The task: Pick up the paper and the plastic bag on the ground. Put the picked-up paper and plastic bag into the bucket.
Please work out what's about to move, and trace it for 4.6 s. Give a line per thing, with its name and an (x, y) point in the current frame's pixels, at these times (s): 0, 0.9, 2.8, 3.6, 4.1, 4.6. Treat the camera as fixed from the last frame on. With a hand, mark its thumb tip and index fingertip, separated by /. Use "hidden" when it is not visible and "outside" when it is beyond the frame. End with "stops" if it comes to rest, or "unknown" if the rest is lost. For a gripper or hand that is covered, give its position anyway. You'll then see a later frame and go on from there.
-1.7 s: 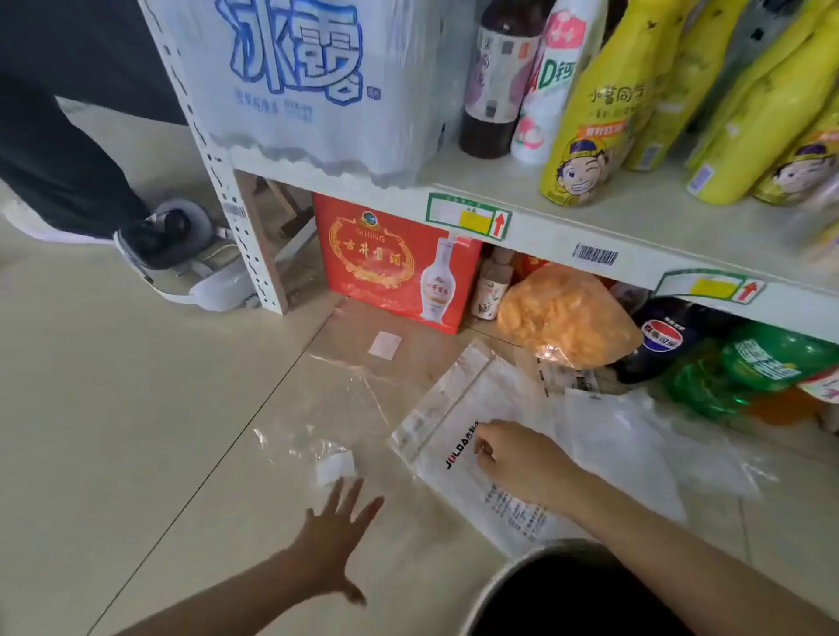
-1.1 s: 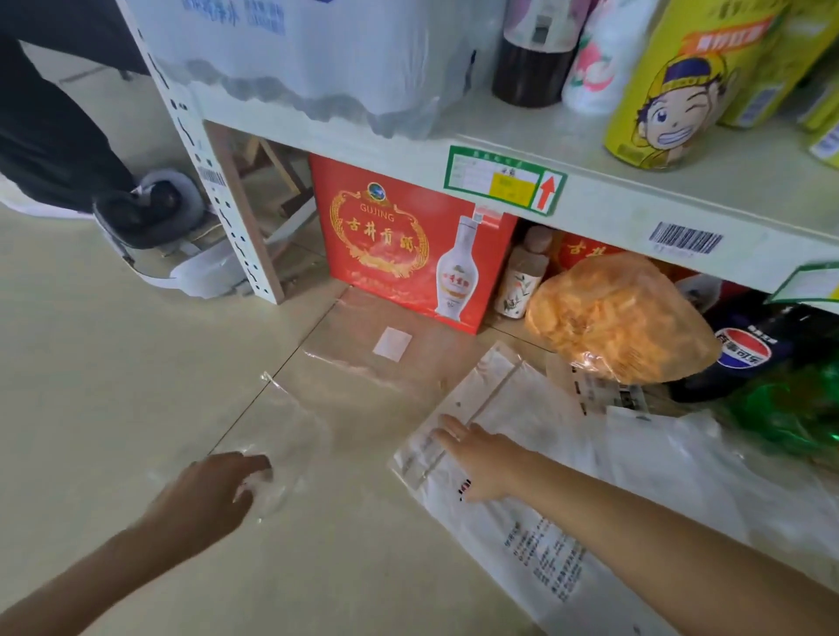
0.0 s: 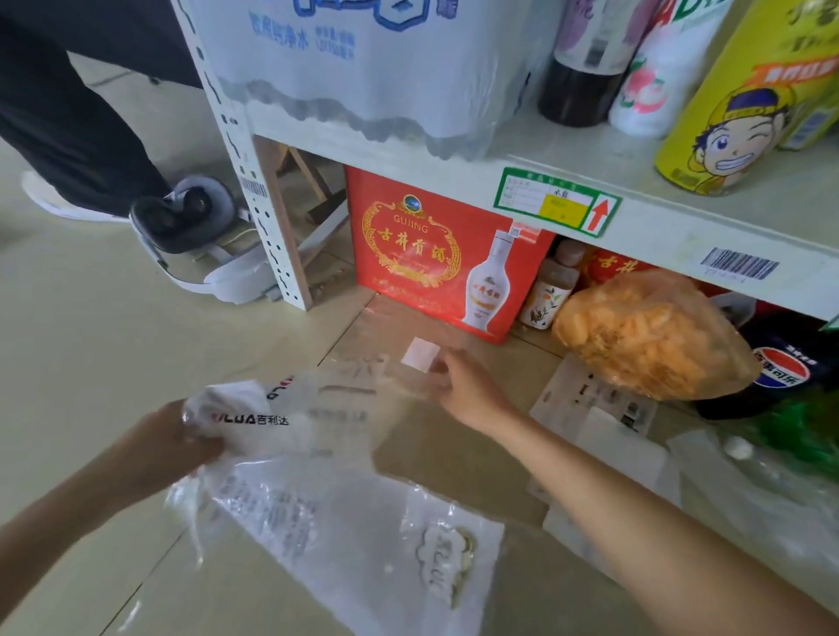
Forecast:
large white printed plastic bag: (341, 518) (375, 581) (365, 592) (315, 598) (353, 608) (325, 595)
flat clear bag with white sticker: (409, 354) (432, 325) hidden hidden hidden hidden
frosted bag with sun print: (623, 479) (623, 479) (492, 431) (457, 477) (446, 491) (450, 486)
small white paper pouch: hidden (723, 553) (723, 553) (543, 476) (502, 457) (513, 469)
flat packet with black print and barcode: (590, 407) (590, 407) (590, 407) (590, 407) (590, 407) (593, 432)
left hand: (227, 447)/(226, 436) (420, 409)/(388, 362) (425, 432)/(402, 388) (378, 425)/(398, 399) (462, 419)/(413, 371) (398, 432)/(407, 389)
right hand: (427, 383)/(430, 370) (348, 465)/(336, 440) (392, 515)/(380, 455) (575, 567)/(557, 558) (410, 494)/(413, 473) (566, 511)/(562, 455)

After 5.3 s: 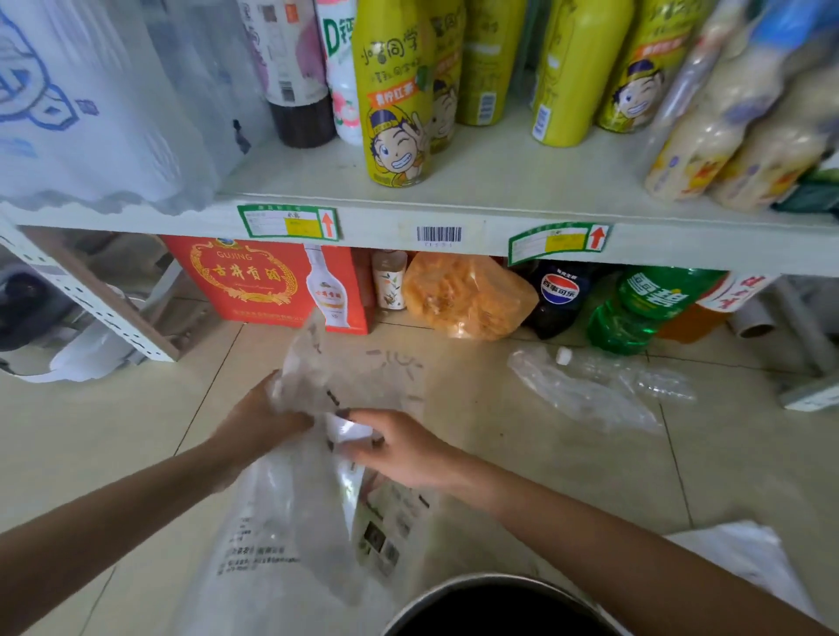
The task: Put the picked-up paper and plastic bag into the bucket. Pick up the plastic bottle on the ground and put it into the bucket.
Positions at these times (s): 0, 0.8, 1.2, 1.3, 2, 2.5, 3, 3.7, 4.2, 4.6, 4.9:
large white printed plastic bag: (256, 557) (357, 632) (352, 605) (353, 607) (345, 572) (327, 518) (392, 532) (380, 510) (388, 496) (335, 595) hidden
flat packet with black print and barcode: (374, 505) (584, 547) (574, 547) (571, 550) hidden hidden (542, 544) (526, 549) (537, 542) (543, 570) outside
white LEISURE WEAR bag: (747, 564) outside (713, 620) (723, 631) (519, 527) (489, 499) (527, 475) (529, 509) (538, 510) (522, 478) (705, 530)
crumpled translucent plastic wrapper: (579, 393) (579, 393) (579, 393) (579, 393) (579, 393) (567, 398) (431, 359) (469, 400) (479, 401) hidden hidden
empty clear plastic bottle with white cap: (627, 374) (627, 374) (627, 374) (627, 374) (627, 374) (627, 374) (627, 374) (615, 370) (617, 428) (559, 377) (802, 193)
left hand: (318, 426)/(319, 390) (570, 475)/(552, 401) (529, 475)/(535, 422) (532, 475)/(539, 423) (475, 446)/(467, 405) (434, 433)/(431, 387) (476, 379)/(456, 365) (481, 425)/(465, 380) (487, 424)/(475, 389) (504, 402)/(481, 345) (689, 296)/(649, 179)
right hand: (340, 443)/(337, 424) outside/(630, 558) outside outside/(647, 608) (490, 457)/(469, 446) (607, 466)/(606, 432) (459, 434)/(462, 436) (649, 401)/(675, 348) (651, 466)/(652, 418) (559, 464)/(577, 414) (783, 509)/(838, 264)

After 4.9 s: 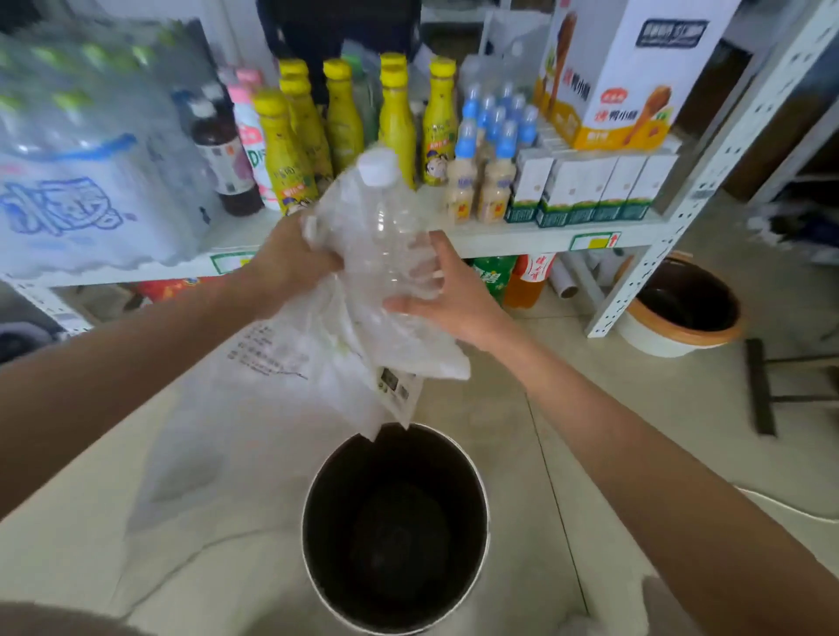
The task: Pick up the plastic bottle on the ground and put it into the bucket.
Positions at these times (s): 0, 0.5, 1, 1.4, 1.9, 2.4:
large white printed plastic bag: (249, 420) outside (341, 624) (392, 563) (370, 577) (368, 575)
flat packet with black print and barcode: (393, 387) (519, 476) hidden hidden hidden hidden
white LEISURE WEAR bag: (413, 341) (512, 369) hidden hidden hidden hidden
empty clear plastic bottle with white cap: (393, 236) outside (421, 415) (407, 526) (388, 507) (380, 531)
left hand: (354, 264)/(350, 238) (352, 129)/(360, 51) (349, 447)/(357, 403) (376, 532)/(386, 519) (375, 540)/(358, 492) (343, 538)/(332, 494)
right hand: (380, 305)/(408, 252) (457, 267)/(523, 63) (403, 496)/(435, 415) (417, 502)/(405, 502) (408, 495)/(406, 501) (399, 520)/(411, 481)

